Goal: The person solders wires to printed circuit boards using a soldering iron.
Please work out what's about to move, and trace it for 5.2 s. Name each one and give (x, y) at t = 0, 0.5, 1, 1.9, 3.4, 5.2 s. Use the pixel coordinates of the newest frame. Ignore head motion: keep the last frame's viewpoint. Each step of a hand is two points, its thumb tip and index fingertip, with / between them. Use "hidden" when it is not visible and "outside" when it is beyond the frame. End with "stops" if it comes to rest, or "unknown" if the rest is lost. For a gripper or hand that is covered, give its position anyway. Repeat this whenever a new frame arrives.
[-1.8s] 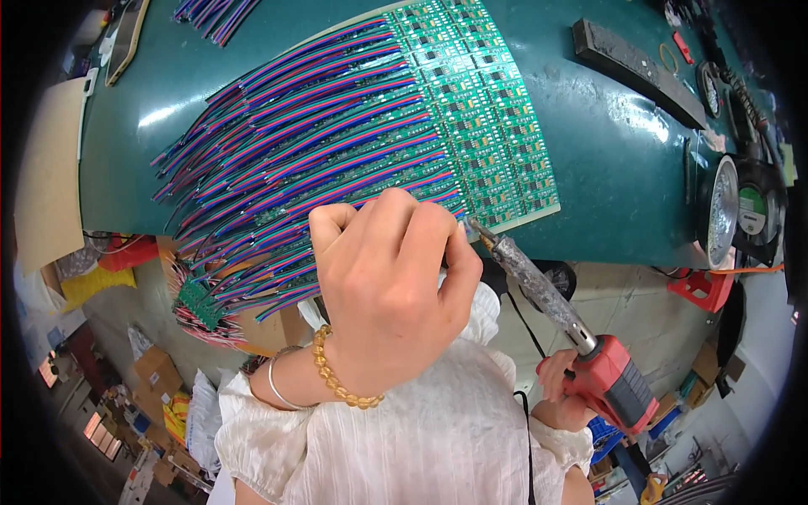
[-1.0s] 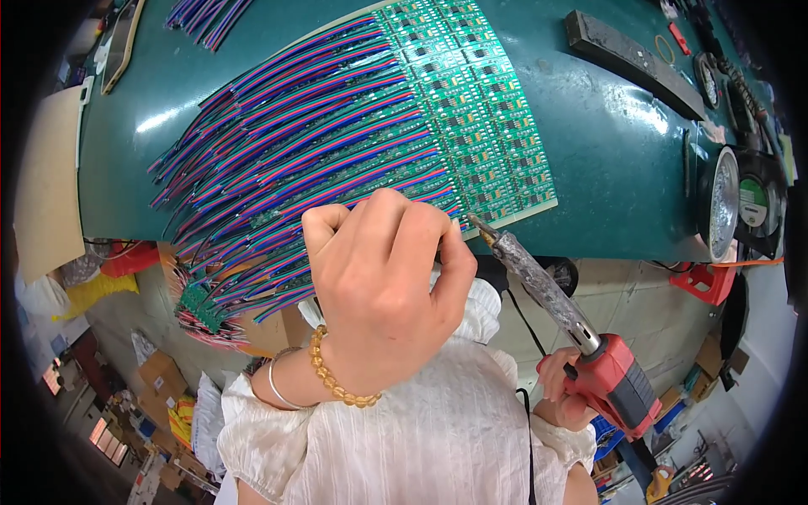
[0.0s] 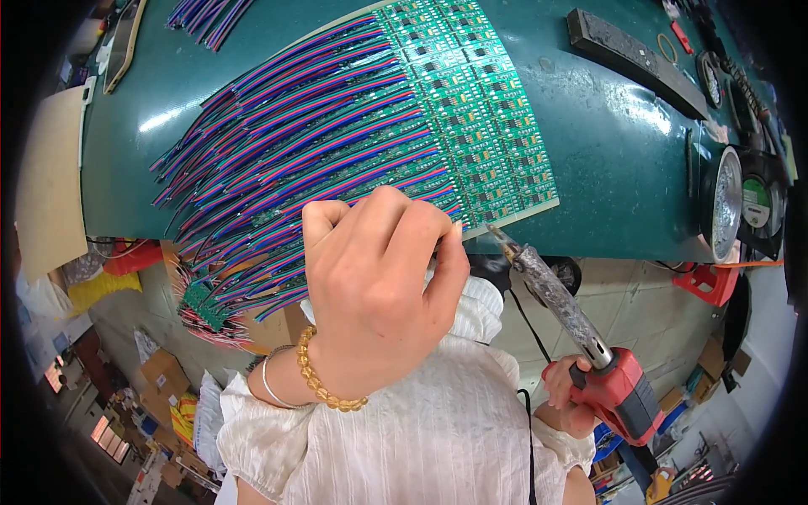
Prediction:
red soldering gun: (597, 353) (583, 350) (588, 352) (665, 184) (645, 229) (593, 242)
green circuit board panel with wires: (401, 146) (401, 146) (401, 146) (345, 154) (371, 127) (371, 127)
multicolored ribbon wire: (290, 300) (291, 301) (290, 305) (369, 272) hidden hidden
multicolored ribbon wire: hidden hidden hidden outside (381, 51) (402, 49)
left hand: (441, 234)/(435, 246) (433, 229)/(435, 245) (441, 238)/(436, 248) outside (395, 47)/(379, 37) (399, 53)/(387, 39)
right hand: (544, 407)/(550, 393) (564, 392)/(554, 391) (569, 393)/(554, 397) (625, 286)/(617, 207) (604, 334)/(611, 246) (589, 352)/(572, 268)

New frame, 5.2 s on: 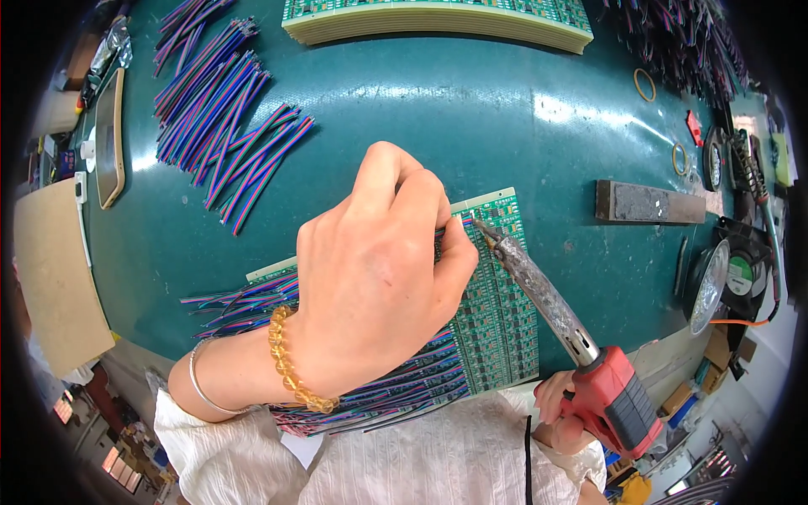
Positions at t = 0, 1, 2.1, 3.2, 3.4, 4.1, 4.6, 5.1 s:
red soldering gun: (586, 353) (590, 353) (694, 355) (616, 318) (619, 315) (609, 322) (622, 330) (615, 313)
multicolored ribbon wire: (439, 230) (438, 229) (416, 215) (470, 198) (478, 198) (476, 212) (477, 204) (469, 214)
left hand: (434, 227)/(425, 223) (436, 226)/(426, 225) (407, 185)/(393, 186) (454, 198)/(447, 199) (458, 198)/(452, 199) (467, 201)/(453, 199) (466, 204)/(457, 200) (466, 199)/(448, 196)
right hand: (574, 436)/(568, 370) (591, 430)/(572, 369) (666, 386)/(676, 362) (595, 411)/(585, 340) (602, 415)/(589, 340) (592, 409)/(584, 347) (597, 419)/(588, 347) (601, 404)/(588, 322)

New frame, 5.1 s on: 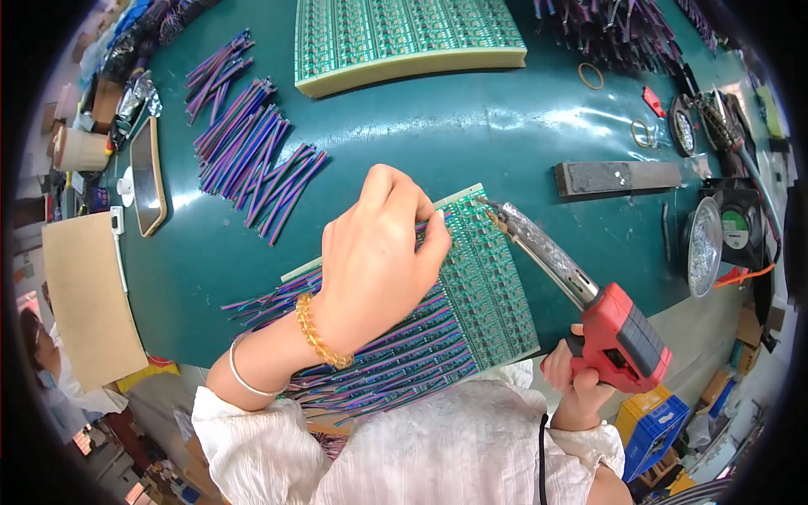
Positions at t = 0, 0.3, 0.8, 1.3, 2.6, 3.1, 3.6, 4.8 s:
red soldering gun: (592, 300) (592, 291) (604, 285) (617, 301) hidden (586, 339) (585, 350) (592, 336)
multicolored ribbon wire: (420, 227) (404, 232) (397, 235) stops
multicolored ribbon wire: hidden hidden (298, 160) (369, 226) (434, 242) (442, 238) (445, 236) (439, 242)
left hand: (434, 219)/(418, 219) (421, 207)/(394, 209) (313, 157)/(303, 155) (396, 219)/(390, 204) (433, 240)/(430, 235) stops
right hand: (586, 386)/(572, 314) (581, 371)/(575, 304) (585, 353)/(580, 300) (591, 372)/(585, 310) unknown

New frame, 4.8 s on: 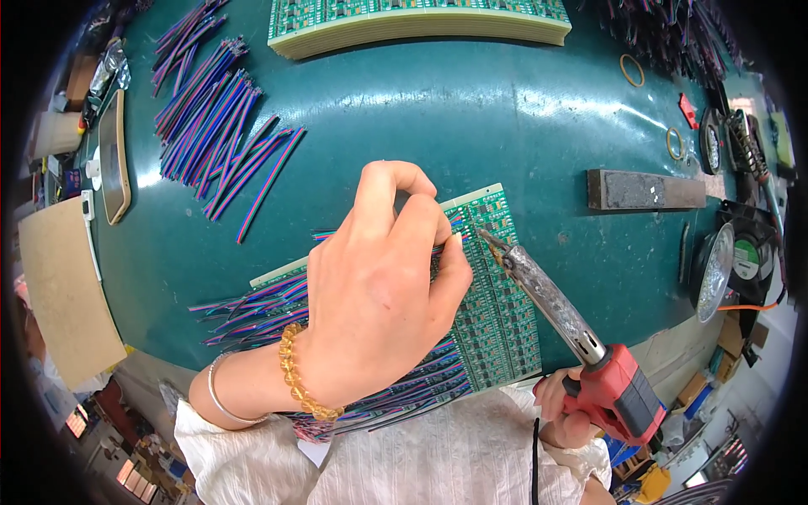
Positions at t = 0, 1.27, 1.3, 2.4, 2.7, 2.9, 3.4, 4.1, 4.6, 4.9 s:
red soldering gun: (592, 355) (639, 345) (637, 345) (599, 359) (590, 358) (589, 365) (594, 364) (598, 362) (580, 353) (594, 356)
multicolored ribbon wire: (437, 249) (440, 231) stops
multicolored ribbon wire: hidden (411, 259) (411, 259) (444, 263) (444, 264) (445, 262) (443, 264) (441, 264) (435, 263) (432, 260)
left hand: (437, 244)/(427, 241) (438, 252)/(433, 248) (439, 250)/(430, 247) (437, 253)/(430, 258) (435, 254)/(428, 259) (436, 251)/(429, 257) (436, 252)/(428, 259) (436, 250)/(428, 258) (438, 249)/(426, 256) (436, 245)/(423, 252)
right hand: (583, 427)/(575, 358) (604, 414)/(601, 346) (602, 414)/(599, 346) (593, 439)/(577, 365) (582, 438)/(572, 369) (578, 443)/(573, 372) (590, 449)/(572, 375) (584, 438)/(578, 362) (549, 411)/(549, 415) (570, 438)/(570, 358)

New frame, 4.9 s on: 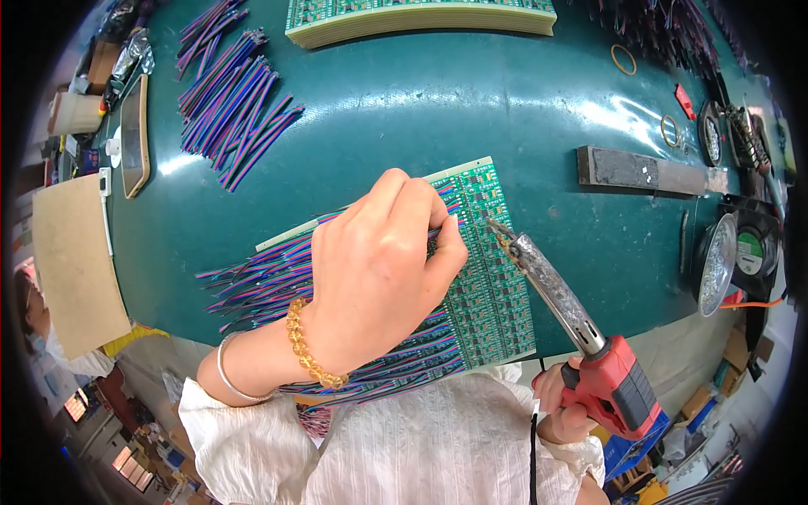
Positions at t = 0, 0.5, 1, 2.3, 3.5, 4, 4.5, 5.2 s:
red soldering gun: (593, 346) (624, 331) (625, 339) (634, 347) (625, 340) (630, 339) (621, 349) (591, 351)
multicolored ribbon wire: (433, 235) (397, 230) stops
multicolored ribbon wire: hidden (281, 128) (277, 122) (420, 251) (405, 252) (419, 255) (431, 254) (440, 251)
left hand: (437, 221)/(424, 225) (289, 133)/(281, 122) (282, 128)/(278, 122) (437, 241)/(425, 238) (441, 245)/(434, 245) (440, 247)/(437, 244) (441, 242)/(433, 243) (443, 239)/(436, 241)
right hand: (567, 430)/(570, 348) (601, 402)/(605, 334) (596, 414)/(598, 337) (596, 426)/(601, 346) (611, 421)/(595, 346) (603, 422)/(596, 343) (595, 430)/(583, 352) (554, 411)/(552, 409)

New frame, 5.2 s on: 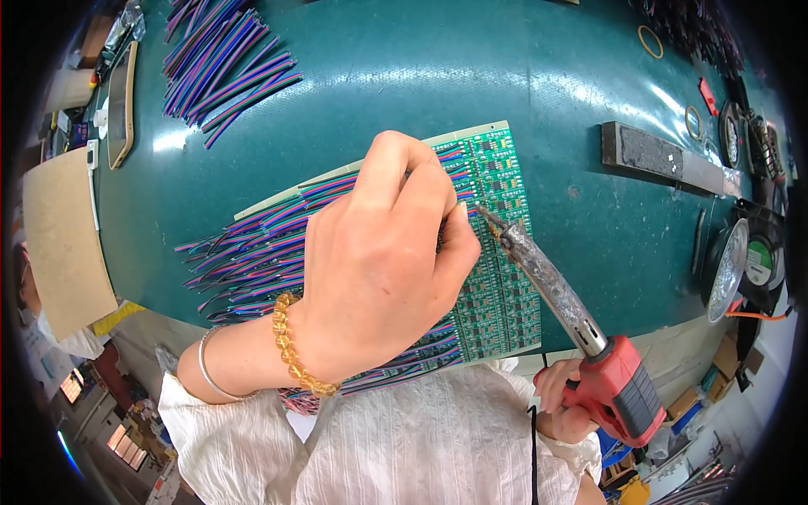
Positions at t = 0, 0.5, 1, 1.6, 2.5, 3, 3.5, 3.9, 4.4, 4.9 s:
red soldering gun: (595, 346) (606, 352) (599, 347) (615, 350) (617, 333) (634, 349) (639, 351) (633, 351) (608, 362) (607, 362)
multicolored ribbon wire: (442, 223) (442, 223) (445, 223) (442, 224) (398, 217) hidden hidden hidden hidden hidden
multicolored ribbon wire: hidden hidden hidden hidden (256, 83) (394, 242) (432, 242) (451, 240) (455, 239) hidden
left hand: (446, 210)/(438, 211) (445, 211)/(437, 213) (442, 211)/(438, 212) (447, 208)/(439, 211) (264, 89)/(266, 75) (427, 242)/(432, 228) (446, 233)/(446, 231) (451, 232)/(452, 226) (443, 229)/(447, 225) unknown
right hand: (551, 407)/(550, 405) (599, 439)/(577, 362) (577, 423)/(569, 356) (574, 435)/(579, 348) (594, 409)/(597, 342) (594, 427)/(598, 346) (598, 431)/(601, 349) (593, 435)/(595, 348) (582, 439)/(575, 372) (596, 427)/(579, 385)

